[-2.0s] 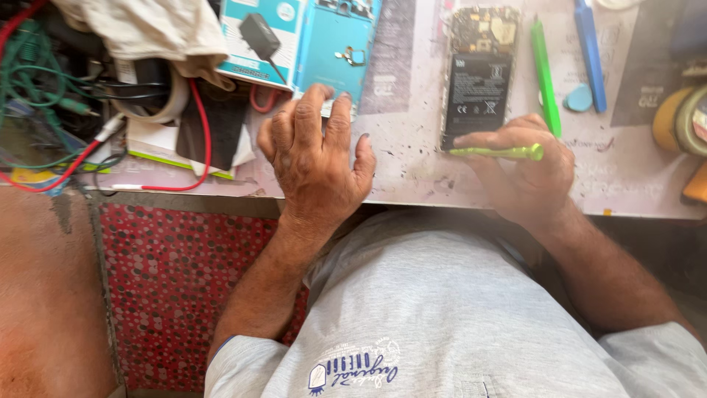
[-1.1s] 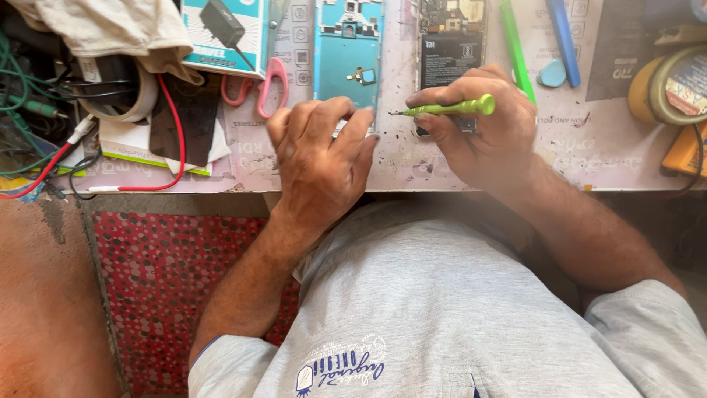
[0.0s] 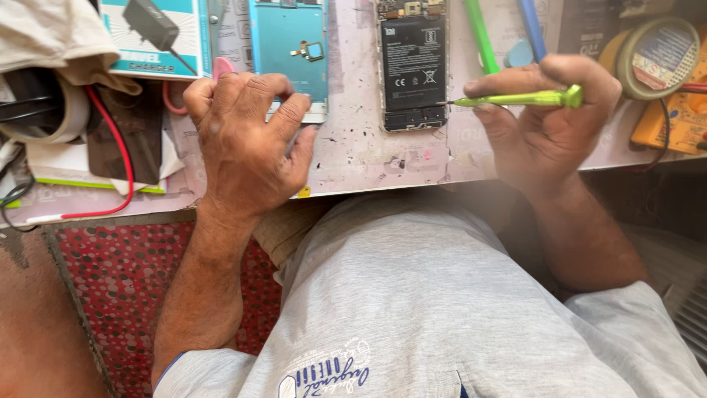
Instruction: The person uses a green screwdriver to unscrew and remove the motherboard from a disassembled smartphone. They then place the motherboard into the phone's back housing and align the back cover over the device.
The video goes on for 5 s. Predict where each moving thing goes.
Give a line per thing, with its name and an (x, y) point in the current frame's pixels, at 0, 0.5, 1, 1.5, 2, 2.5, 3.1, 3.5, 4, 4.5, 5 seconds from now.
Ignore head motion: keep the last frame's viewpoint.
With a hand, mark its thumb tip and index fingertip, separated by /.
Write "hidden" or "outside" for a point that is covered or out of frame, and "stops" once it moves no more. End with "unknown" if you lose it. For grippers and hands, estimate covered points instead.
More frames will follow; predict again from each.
lime green screwdriver: (515, 99) (491, 106) (483, 109) (463, 124) (439, 125) hidden hidden hidden hidden hidden hidden
left hand: (311, 126)/(304, 107) (404, 149)/(404, 99) (403, 151)/(402, 102) (395, 150)/(398, 108) (393, 150)/(401, 106) (402, 137)/(409, 87) (404, 143)/(412, 93) stops
right hand: (484, 107)/(551, 69) (458, 120)/(538, 71) (449, 126)/(519, 78) (449, 154)/(473, 107) (431, 135)/(446, 114) (449, 131)/(447, 110) (455, 128)/(457, 106) (451, 141)/(463, 109) (450, 135)/(455, 109) (447, 146)/(455, 117) (451, 136)/(453, 117)

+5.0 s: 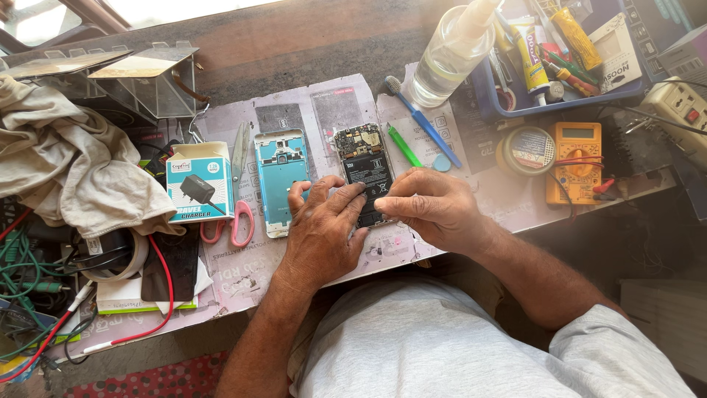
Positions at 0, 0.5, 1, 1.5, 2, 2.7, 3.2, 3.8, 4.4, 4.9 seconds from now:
right hand: (385, 218)/(375, 205) (387, 219)/(379, 202) (387, 212)/(380, 198) (388, 217)/(381, 202) (387, 219)/(376, 207) (388, 218)/(379, 203) (394, 208)/(383, 193) (393, 214)/(383, 200) (388, 213)/(384, 203) (384, 217)/(381, 209)

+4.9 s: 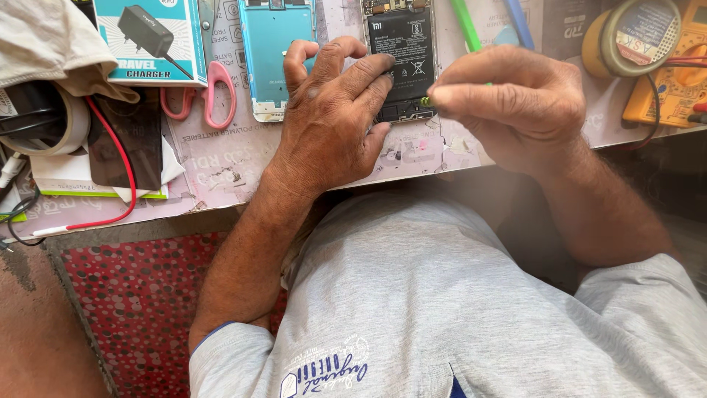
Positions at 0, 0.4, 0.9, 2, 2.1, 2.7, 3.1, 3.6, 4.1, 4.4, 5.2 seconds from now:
lime green screwdriver: (431, 101) (426, 99) (431, 95) (453, 85) (453, 84) (441, 71) (492, 52) (488, 98) (481, 102) (484, 103) (465, 115)
left hand: (386, 125)/(387, 82) (384, 125)/(386, 81) (385, 123)/(389, 80) (391, 126)/(389, 80) (397, 127)/(390, 87) (343, 84)/(339, 90) (255, 88)/(255, 85) (353, 118)/(347, 89) (381, 138)/(382, 108) stops
right hand: (433, 110)/(436, 97) (434, 103)/(430, 87) (435, 102)/(435, 83) (460, 90)/(471, 54) (463, 91)/(476, 54) (468, 75)/(493, 34) (515, 51)/(556, 9) (504, 97)/(547, 74) (489, 107)/(529, 87) (492, 105)/(531, 87) (462, 122)/(488, 105)

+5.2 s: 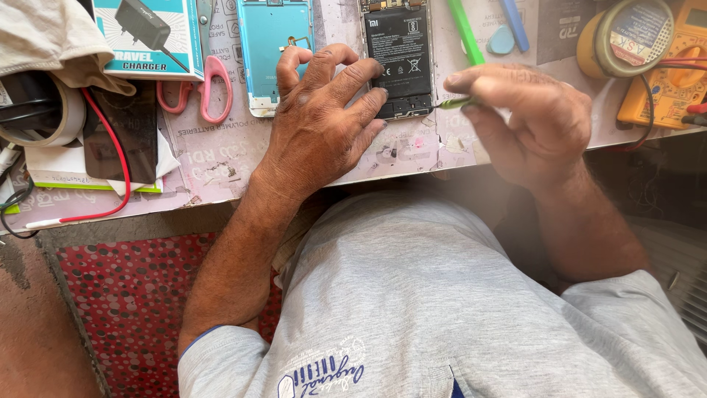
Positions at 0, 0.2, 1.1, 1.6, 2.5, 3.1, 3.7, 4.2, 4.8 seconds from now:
lime green screwdriver: (462, 102) (458, 106) (461, 93) (464, 96) (468, 89) (465, 91) (468, 89) (463, 93) (465, 96)
left hand: (379, 126)/(380, 100) (381, 125)/(380, 100) (376, 125)/(378, 98) (375, 125)/(378, 98) (385, 116)/(387, 87) stops
right hand: (459, 109)/(484, 90) (447, 118)/(467, 100) (458, 97)/(470, 76) (477, 97)/(484, 78) (472, 92)/(477, 69) (477, 92)/(481, 74) (479, 98)/(483, 78) (479, 98)/(478, 84) (478, 100)/(476, 88)

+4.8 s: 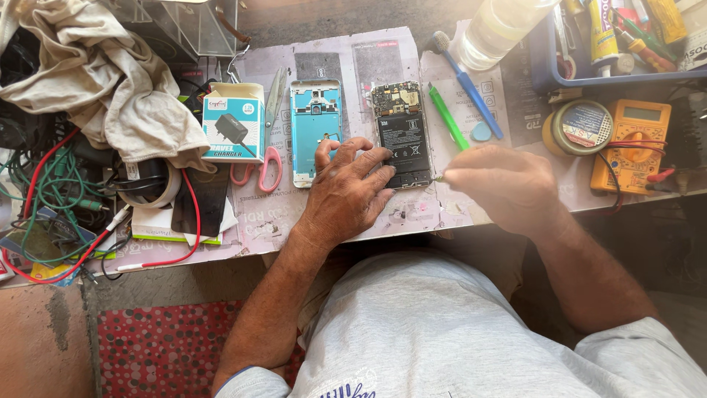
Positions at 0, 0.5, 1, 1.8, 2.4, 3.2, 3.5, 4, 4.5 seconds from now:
lime green screwdriver: (443, 178) (442, 176) (442, 175) (449, 176) (449, 179) (439, 155) (467, 158) (479, 178) (442, 204)
left hand: (390, 194)/(392, 173) (389, 195)/(391, 173) (390, 195)/(391, 174) (387, 198)/(386, 178) (385, 206)/(385, 182) (294, 155)/(301, 151) (301, 155)/(303, 144) (395, 202)/(390, 174) (392, 206)/(391, 179)
right hand: (453, 181)/(449, 173) (455, 176)/(451, 167) (451, 177)/(449, 163) (450, 180)/(456, 164) (457, 179)/(468, 162) (447, 153)/(464, 128) (480, 158)/(501, 135) (495, 179)/(519, 162) (431, 207)/(451, 190)

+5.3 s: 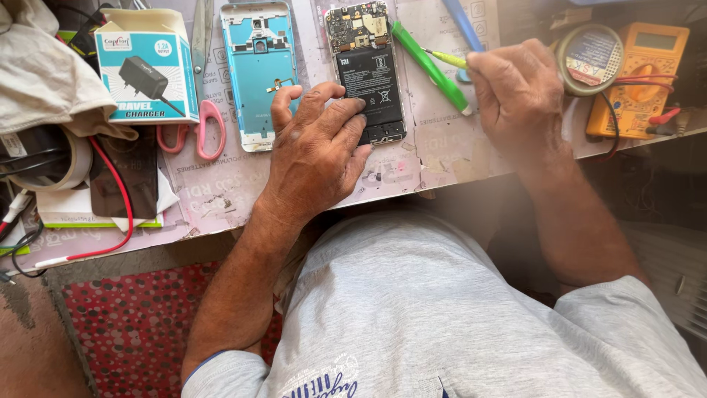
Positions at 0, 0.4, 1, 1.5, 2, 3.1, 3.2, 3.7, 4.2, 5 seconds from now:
lime green screwdriver: (462, 63) (457, 45) (455, 40) (447, 39) (452, 24) (465, 19) (456, 9) outside stops
opened smartphone with black battery: (366, 73) (366, 73) (366, 73) (366, 73) (366, 93) (376, 101) (376, 101) (376, 94) stops
left hand: (369, 149)/(364, 122) (366, 148)/(362, 122) (365, 152)/(361, 127) (364, 158)/(359, 138) (366, 162)/(359, 149) (370, 176)/(363, 163) (371, 178)/(361, 166) (377, 164)/(363, 155) (375, 159)/(365, 154) (379, 165)/(366, 157)
right hand: (468, 67)/(474, 62) (471, 62)/(469, 56) (462, 56)/(459, 39) (457, 55)/(451, 35) (467, 49)/(446, 45) (448, 43)/outside (438, 30)/outside (405, 20)/outside (403, 23)/outside (404, 24)/outside

